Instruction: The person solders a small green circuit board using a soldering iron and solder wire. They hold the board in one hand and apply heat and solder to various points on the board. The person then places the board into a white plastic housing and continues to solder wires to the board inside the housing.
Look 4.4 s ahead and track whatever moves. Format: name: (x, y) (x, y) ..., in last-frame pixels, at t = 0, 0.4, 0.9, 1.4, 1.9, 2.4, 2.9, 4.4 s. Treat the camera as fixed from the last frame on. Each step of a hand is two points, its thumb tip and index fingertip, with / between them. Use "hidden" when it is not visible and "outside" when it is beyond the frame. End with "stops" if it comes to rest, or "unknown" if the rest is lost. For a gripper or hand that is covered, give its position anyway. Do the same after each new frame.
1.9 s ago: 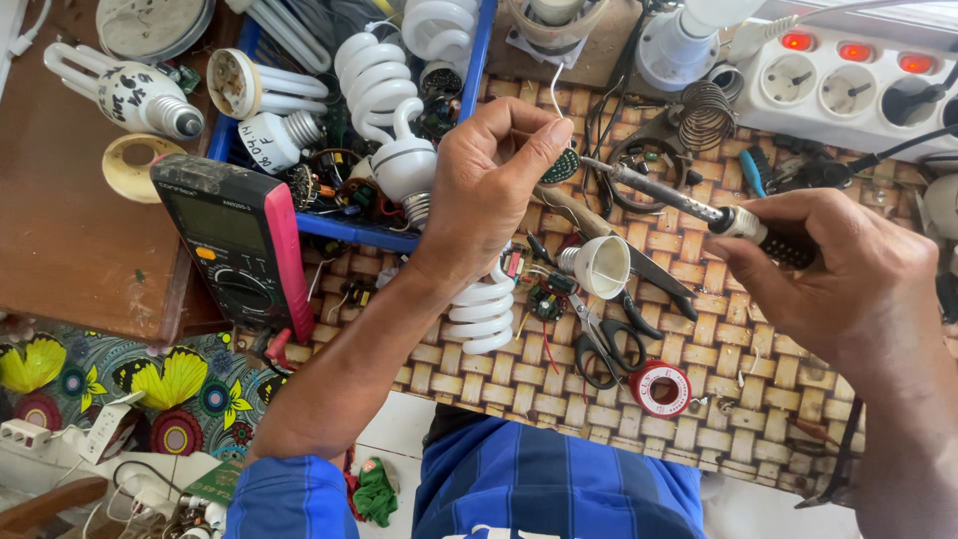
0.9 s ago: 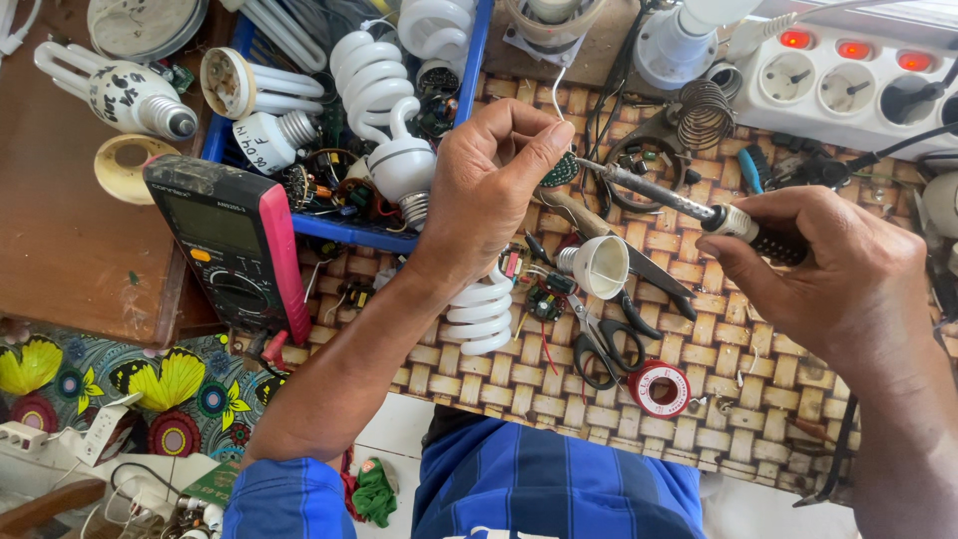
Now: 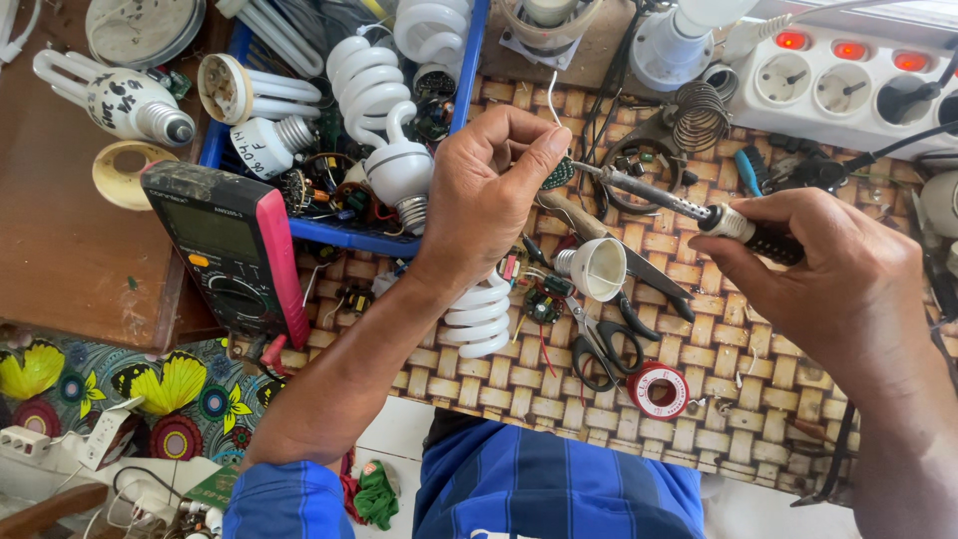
soldering iron: (729, 223) (729, 222) (730, 222) (732, 221) (731, 220) (735, 222) (743, 226) (749, 234)
small round green circuit board: (555, 171) (556, 170) (558, 169) (559, 166) (558, 166) (562, 167) hidden (569, 193)
left hand: (562, 134)/(561, 151) (560, 133)/(560, 153) (561, 132)/(558, 151) (561, 132)/(557, 148) (560, 131)/(558, 143) (559, 132)/(557, 144) (565, 139)/(561, 153) (609, 181)/(610, 185)

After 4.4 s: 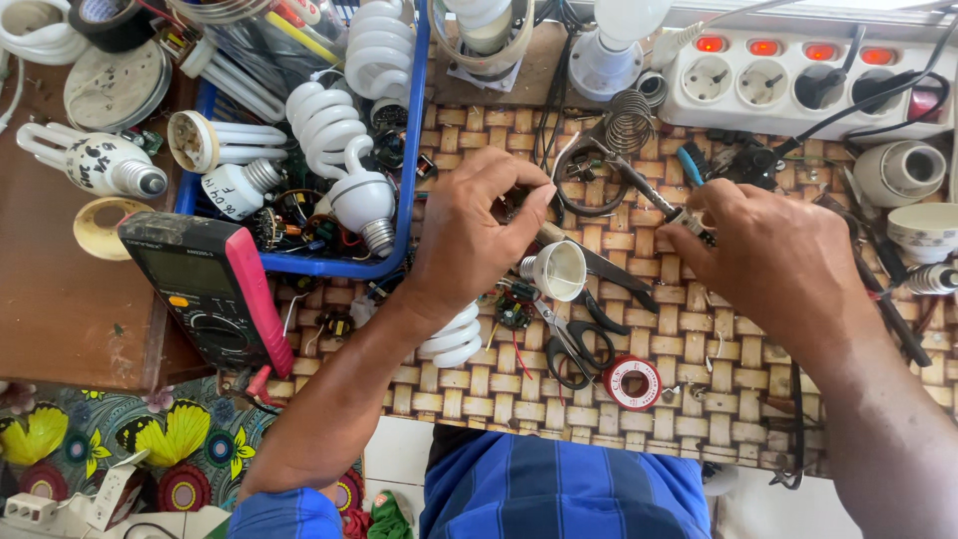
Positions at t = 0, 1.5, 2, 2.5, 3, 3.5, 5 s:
soldering iron: (687, 223) (641, 177) stops
small round green circuit board: (512, 202) (541, 200) (539, 201) (541, 213) (540, 246) (553, 269) (536, 236)
white plastic bulb housing: (557, 269) (558, 273) (561, 260) (590, 248) (595, 261) (608, 238) (623, 224)
left hand: (547, 188)/(548, 192) (568, 224)/(553, 177) (564, 223)/(547, 181) (556, 239)/(573, 185) (554, 198)/(561, 242) (608, 291)/(603, 280) (602, 243)/(597, 240)
right hand: (663, 235)/(698, 202) (575, 294)/(578, 285) (584, 274)/(582, 263) (620, 258)/(637, 246) (636, 256)/(666, 223) (614, 277)/(644, 258) (603, 247)/(618, 243)

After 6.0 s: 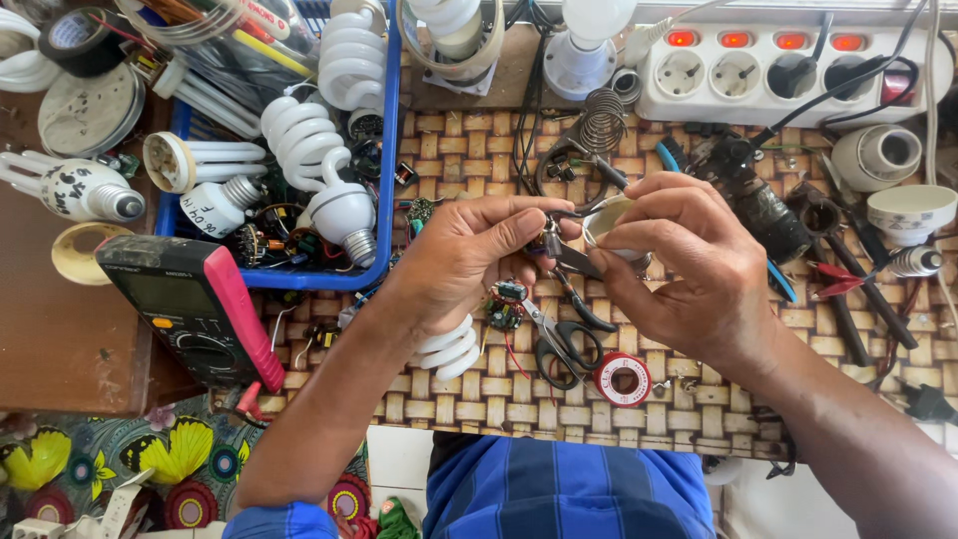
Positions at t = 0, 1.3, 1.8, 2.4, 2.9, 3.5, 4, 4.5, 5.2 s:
small round green circuit board: (545, 240) (559, 250) (560, 249) (564, 251) (566, 251) (567, 253) stops
left hand: (541, 221)/(572, 212) (550, 232)/(581, 232) (549, 231)/(580, 231) (554, 238)/(578, 226) (555, 241)/(581, 227) (555, 242)/(582, 231) (551, 243)/(581, 237) (552, 243)/(579, 237) (559, 256)/(579, 239)
right hand: (597, 250)/(609, 244) (588, 253)/(596, 251) (590, 254)/(599, 249) (582, 259)/(598, 254) (586, 258)/(600, 258) (589, 257)/(599, 259) (586, 263)/(602, 264) stops

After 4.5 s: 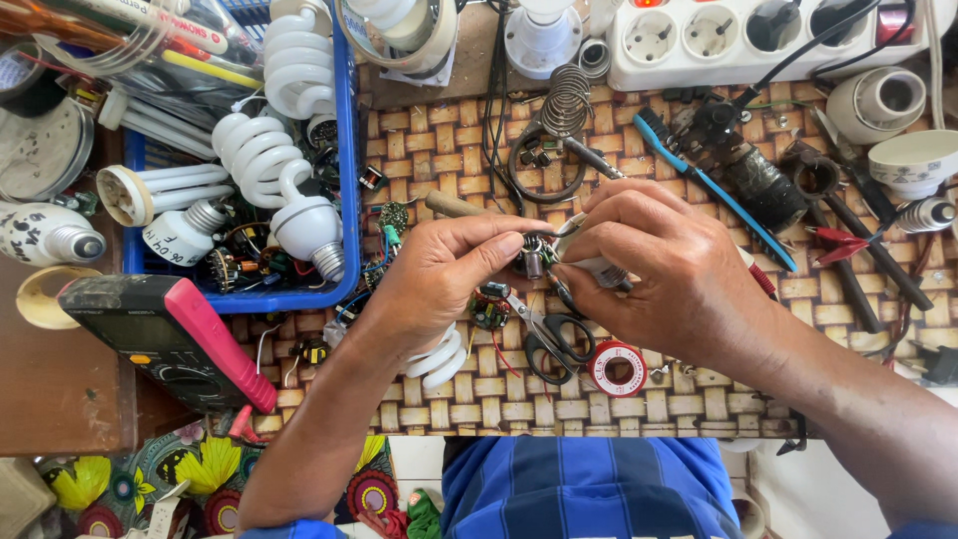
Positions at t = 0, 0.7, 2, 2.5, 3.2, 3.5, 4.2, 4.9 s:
small round green circuit board: (536, 255) (542, 256) (535, 255) (533, 265) (541, 281) (538, 281) (537, 272) (548, 266)
white plastic bulb housing: (582, 238) (585, 238) (574, 227) (569, 228) (572, 240) (571, 244) (574, 243) (616, 254)
left hand: (522, 240)/(552, 230) (529, 254)/(551, 232) (532, 283)/(538, 234) (537, 293)/(544, 241) (545, 317)/(554, 251) (551, 323)/(555, 258) (557, 309)/(553, 254) (555, 302)/(552, 254)
right hand: (556, 265)/(572, 260) (560, 260)/(573, 262) (559, 260)/(562, 243) (572, 251)/(560, 251) (571, 270)/(573, 274) (568, 287)/(571, 278) (568, 279)/(574, 263) (574, 262)/(584, 260)

